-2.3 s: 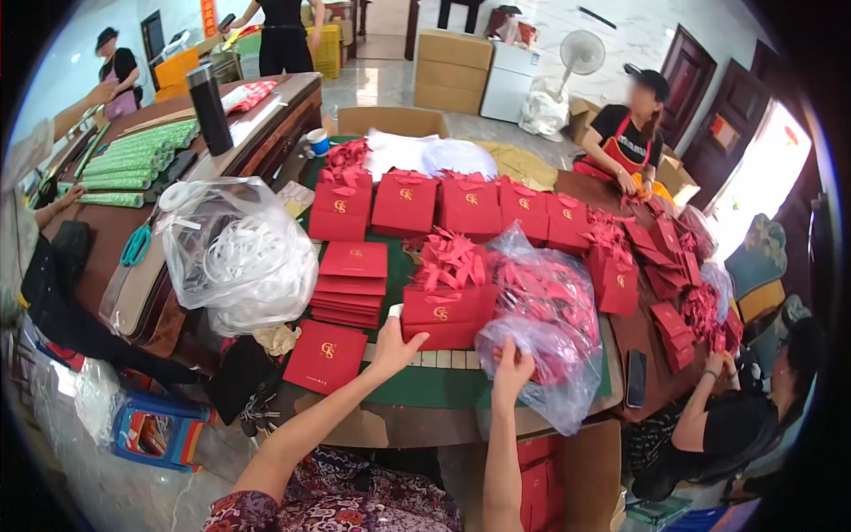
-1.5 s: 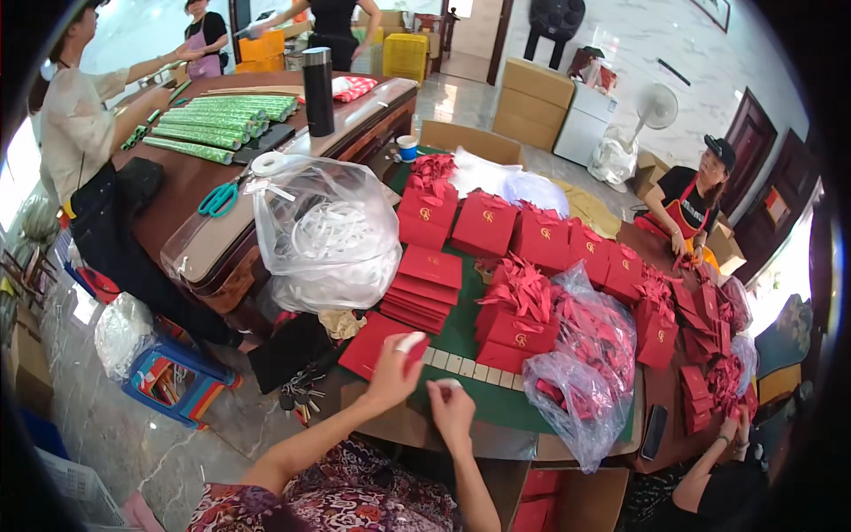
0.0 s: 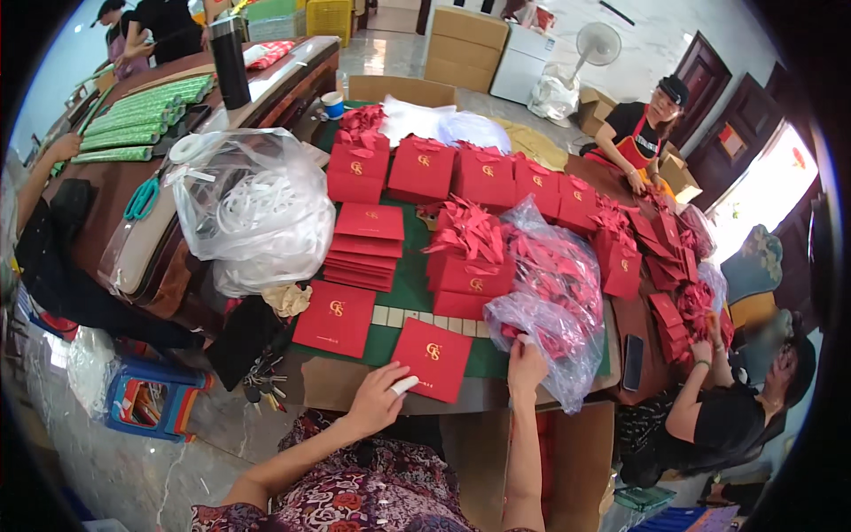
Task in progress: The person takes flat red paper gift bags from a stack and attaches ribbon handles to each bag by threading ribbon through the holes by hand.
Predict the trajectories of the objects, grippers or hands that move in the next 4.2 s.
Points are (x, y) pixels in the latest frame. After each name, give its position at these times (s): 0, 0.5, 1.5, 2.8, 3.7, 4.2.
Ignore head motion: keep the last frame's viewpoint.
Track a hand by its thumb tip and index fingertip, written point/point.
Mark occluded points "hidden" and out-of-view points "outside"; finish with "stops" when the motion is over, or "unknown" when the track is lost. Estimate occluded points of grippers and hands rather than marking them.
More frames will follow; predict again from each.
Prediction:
red paper gift bag with gold logo: (429, 359) (431, 358) (437, 360) (430, 373) (422, 381) (417, 381)
red ribbon handle: hidden (489, 347) (464, 387) (454, 359) (444, 365) (441, 357)
left hand: (403, 394)/(413, 378) (452, 383)/(452, 359) (448, 391)/(451, 386) (435, 362)/(439, 342) (428, 364)/(433, 350) (428, 357)/(432, 348)
right hand: (516, 343)/(521, 339) (465, 365)/(468, 365) (455, 389)/(457, 380) (455, 358)/(461, 355) (441, 364)/(449, 359) (443, 363)/(444, 355)

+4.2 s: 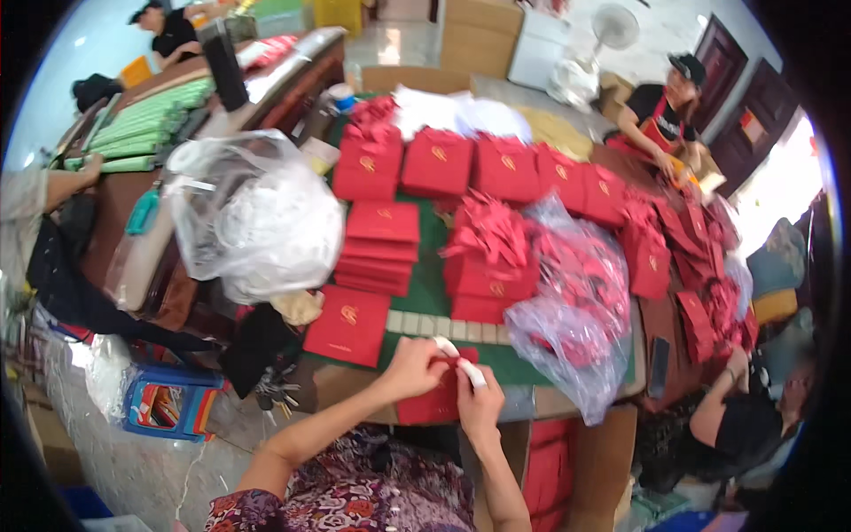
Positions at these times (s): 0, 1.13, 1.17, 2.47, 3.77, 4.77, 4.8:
red paper gift bag with gold logo: (433, 390) (442, 394) (442, 393) (431, 380) (430, 379) (435, 409) (435, 409)
red ribbon handle: (459, 364) hidden hidden (464, 394) (467, 369) (471, 392) (471, 391)
left hand: (446, 364)/(450, 355) (477, 394)/(472, 388) (473, 394)/(468, 386) (451, 430)/(458, 415) (410, 365)/(412, 345) (416, 382)/(417, 376) (416, 382)/(417, 376)
right hand: (461, 371)/(462, 364) (488, 375)/(485, 377) (485, 366)/(482, 369) (480, 382)/(483, 386) (442, 394)/(442, 383) (429, 393)/(434, 387) (429, 392)/(435, 387)

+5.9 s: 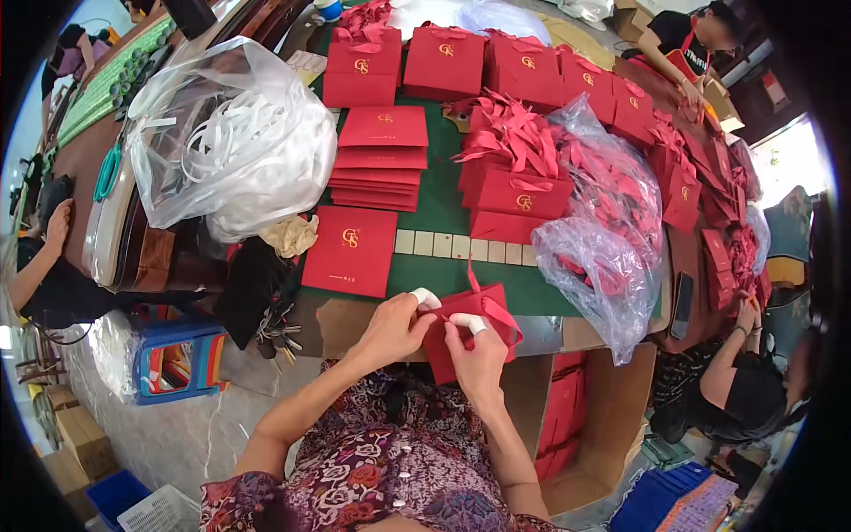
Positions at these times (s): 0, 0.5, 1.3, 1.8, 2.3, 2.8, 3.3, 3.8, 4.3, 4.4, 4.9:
red paper gift bag with gold logo: (464, 335) (460, 344) (451, 351) (447, 342) (444, 345) (446, 337) (448, 336) (462, 335) (444, 342) (442, 329) (477, 290)
red ribbon handle: (495, 311) (459, 323) (462, 339) (466, 322) (466, 334) (466, 326) (470, 327) (487, 293) (473, 280) (462, 275) (444, 237)
left hand: (432, 318)/(432, 306) (437, 328)/(440, 310) (435, 323)/(442, 314) (429, 308)/(431, 294) (458, 272)/(454, 260) (464, 274)/(461, 269) (467, 281)/(465, 267) (453, 330)/(439, 300) (435, 336)/(432, 304) (427, 315)/(425, 290) (476, 308)/(467, 269)
right hand: (450, 325)/(459, 320) (471, 311)/(474, 303) (453, 310)/(457, 308) (482, 265)/(480, 270) (466, 286)/(479, 286) (483, 279)/(485, 268) (485, 278)/(483, 272) (510, 265)/(505, 263) (507, 282)/(529, 260) (469, 341)/(501, 294) (475, 339)/(472, 337)

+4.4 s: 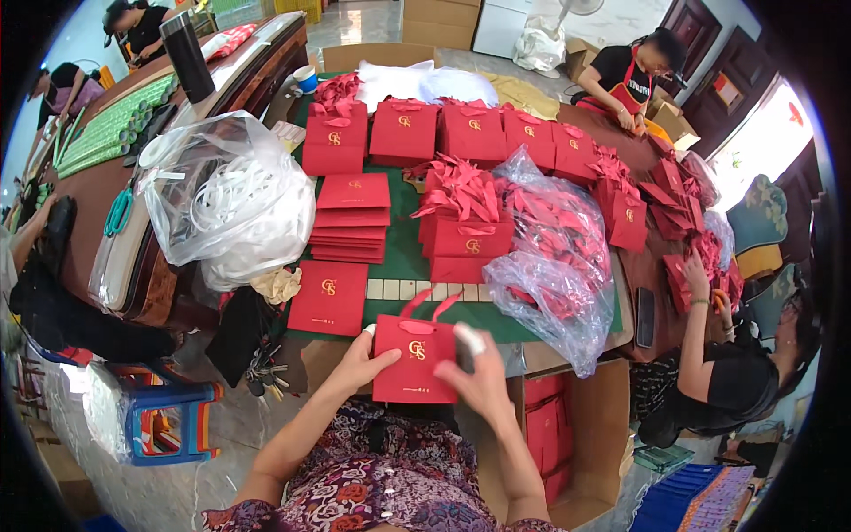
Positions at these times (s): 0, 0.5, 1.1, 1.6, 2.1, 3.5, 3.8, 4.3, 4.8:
red paper gift bag with gold logo: (415, 360) (443, 323) (443, 334) (433, 329) (422, 335) (426, 359) (429, 361) (429, 368) (421, 371)
red ribbon handle: (428, 311) (410, 279) (420, 291) stops
red ribbon handle: hidden hidden hidden hidden (498, 320) (493, 337) (494, 336) (493, 334) (465, 377)
left hand: (400, 348)/(398, 328) (442, 336)/(432, 305) (436, 367)/(446, 342) (436, 368)/(444, 340) (444, 348)/(449, 339) (431, 338)/(431, 321) (435, 340)/(438, 328) (437, 346)/(436, 330) (440, 356)/(441, 346)
right hand: (439, 368)/(463, 324) (446, 368)/(443, 368) (526, 302)/(527, 292) (528, 302)/(531, 291) (450, 357)/(451, 348) (450, 335)/(454, 331) (449, 337)/(454, 335) (450, 338)/(454, 335) (452, 341)/(448, 338)

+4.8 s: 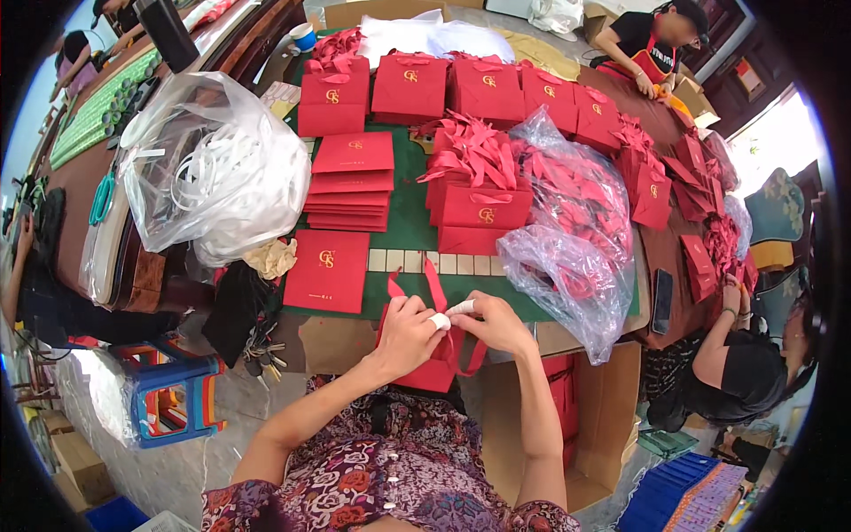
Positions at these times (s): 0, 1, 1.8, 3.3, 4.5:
red paper gift bag with gold logo: (423, 351) (416, 335) (409, 330) (410, 335) (413, 351)
red ribbon handle: (469, 359) (465, 326) (434, 350) (453, 315) (445, 317)
left hand: (443, 335)/(444, 324) (427, 309)/(426, 292) (405, 390)/(413, 374) (383, 314)/(378, 289) (390, 317)/(389, 310)
right hand: (456, 319)/(452, 315) (498, 325)/(498, 315) (424, 373)/(416, 370) (418, 324)/(424, 319) (407, 331)/(411, 322)

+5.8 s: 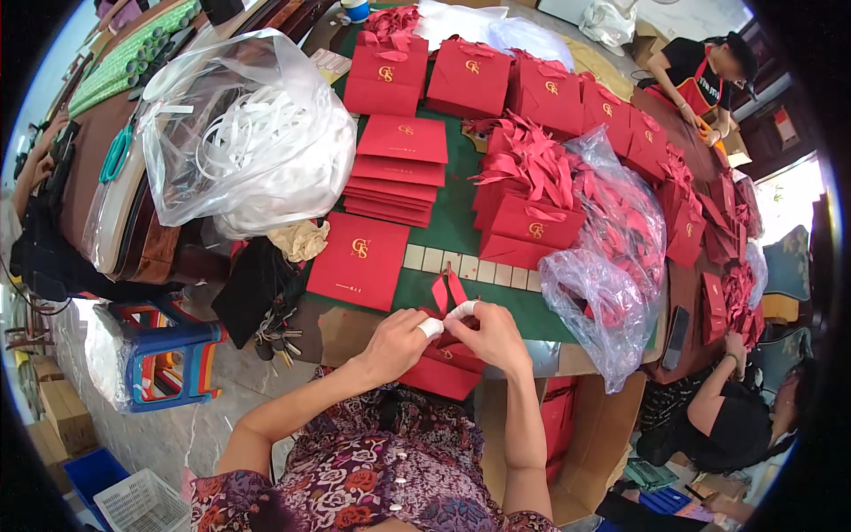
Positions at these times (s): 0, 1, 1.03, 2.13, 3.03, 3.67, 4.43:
red paper gift bag with gold logo: (443, 364) (447, 354) (447, 354) (444, 354) (451, 347) (491, 239) (529, 245)
red ribbon handle: (449, 289) (455, 285) (455, 286) (456, 279) (489, 275) (484, 172) hidden
red ribbon handle: (459, 348) (477, 327) (477, 327) (472, 344) (477, 307) (502, 203) (537, 216)
left hand: (434, 338)/(435, 330) (440, 307)/(434, 296) (443, 305)/(435, 294) (462, 308)/(456, 294) (439, 347)/(430, 310) (473, 247)/(462, 217) (490, 262)/(473, 219)
right hand: (451, 321)/(454, 319) (491, 292)/(496, 293) (487, 291)/(493, 294) (477, 307)/(472, 301) (526, 268)/(525, 254) (548, 274)/(562, 255) (505, 290)/(521, 267)

